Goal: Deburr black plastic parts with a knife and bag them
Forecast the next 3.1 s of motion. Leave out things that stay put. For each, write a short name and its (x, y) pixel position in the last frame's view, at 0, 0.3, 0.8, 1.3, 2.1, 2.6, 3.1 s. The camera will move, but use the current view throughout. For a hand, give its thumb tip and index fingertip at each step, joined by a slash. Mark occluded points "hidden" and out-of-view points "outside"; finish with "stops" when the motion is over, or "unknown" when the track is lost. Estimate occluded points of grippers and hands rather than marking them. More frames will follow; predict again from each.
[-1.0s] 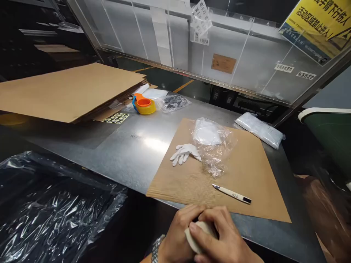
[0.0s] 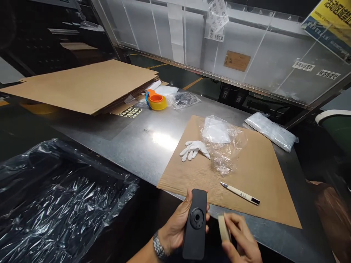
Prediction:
black plastic housing: (196, 224) (197, 243) (196, 250) (197, 261) (197, 229) (192, 222) (192, 222)
beige wedge-shaped block: (213, 212) (210, 211) (215, 219) (213, 234) outside (195, 256) (248, 186)
left hand: (193, 189)/(207, 190) (198, 200)/(215, 207) (201, 205)/(214, 237) (203, 213)/(213, 253) (195, 200)/(206, 200) (192, 197)/(196, 191) (194, 192)/(202, 190)

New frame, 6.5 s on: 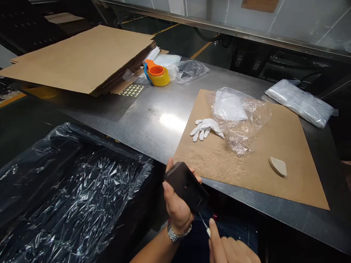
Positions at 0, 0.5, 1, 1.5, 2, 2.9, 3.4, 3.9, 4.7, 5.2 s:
black plastic housing: (186, 188) (185, 189) (188, 190) (191, 190) (193, 192) (199, 194) (203, 193) (206, 188) (219, 199) (223, 222)
utility knife: hidden hidden hidden (223, 221) (223, 224) (225, 223) (224, 222) (229, 245) (262, 165) (262, 165)
left hand: (163, 182)/(171, 159) (159, 190)/(168, 162) (167, 179)/(171, 161) (174, 171)/(182, 157) (174, 174)/(184, 157) (190, 168)/(196, 159) (196, 170)/(198, 159) (196, 163)/(202, 153) (219, 175)/(228, 180) (226, 188)/(240, 215)

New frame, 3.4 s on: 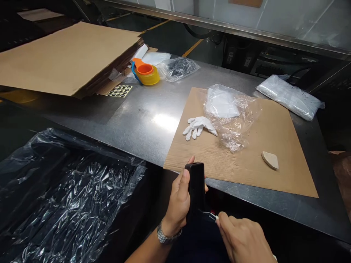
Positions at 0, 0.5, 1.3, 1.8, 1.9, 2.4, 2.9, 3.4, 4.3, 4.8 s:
black plastic housing: (196, 191) (198, 186) (211, 196) (215, 217) (216, 216) (218, 211) (215, 209) (209, 201) (220, 162) (217, 152)
utility knife: (217, 218) (221, 239) (254, 160) stops
left hand: (187, 168)/(191, 157) (187, 161)/(194, 151) (212, 172)/(221, 177) (219, 184)/(233, 209) (219, 185)/(234, 212) (221, 183)/(226, 179) (215, 179)/(220, 174) (209, 172)/(226, 188) (217, 147)/(216, 143) (211, 147)/(210, 140)
right hand: (222, 222)/(222, 228) (219, 223)/(215, 248) (204, 225)/(207, 215) (223, 189)/(219, 184) (227, 184)/(221, 188) (230, 185)/(222, 182) (220, 204)/(222, 178) (233, 201)/(227, 183) (236, 123)/(234, 126) (218, 109)/(219, 107)

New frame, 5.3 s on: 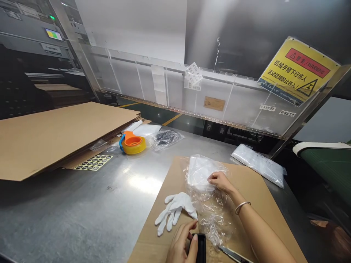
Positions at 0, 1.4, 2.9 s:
small clear plastic bag: (202, 175) (208, 244) outside
right hand: (205, 178)/(205, 176) (214, 254)/outside outside

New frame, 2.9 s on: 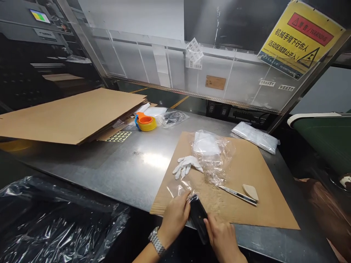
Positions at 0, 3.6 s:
right hand: (206, 218)/(206, 222) (248, 190)/(246, 183)

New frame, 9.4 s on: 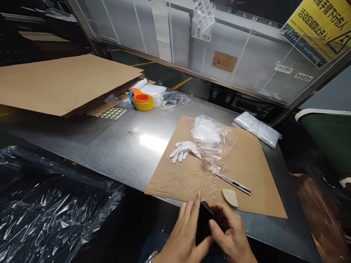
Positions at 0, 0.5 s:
black plastic housing: (204, 221) (200, 236)
left hand: (207, 234)/(199, 192) (208, 260)/(214, 237)
right hand: (209, 222)/(206, 209) (212, 236)/(209, 224)

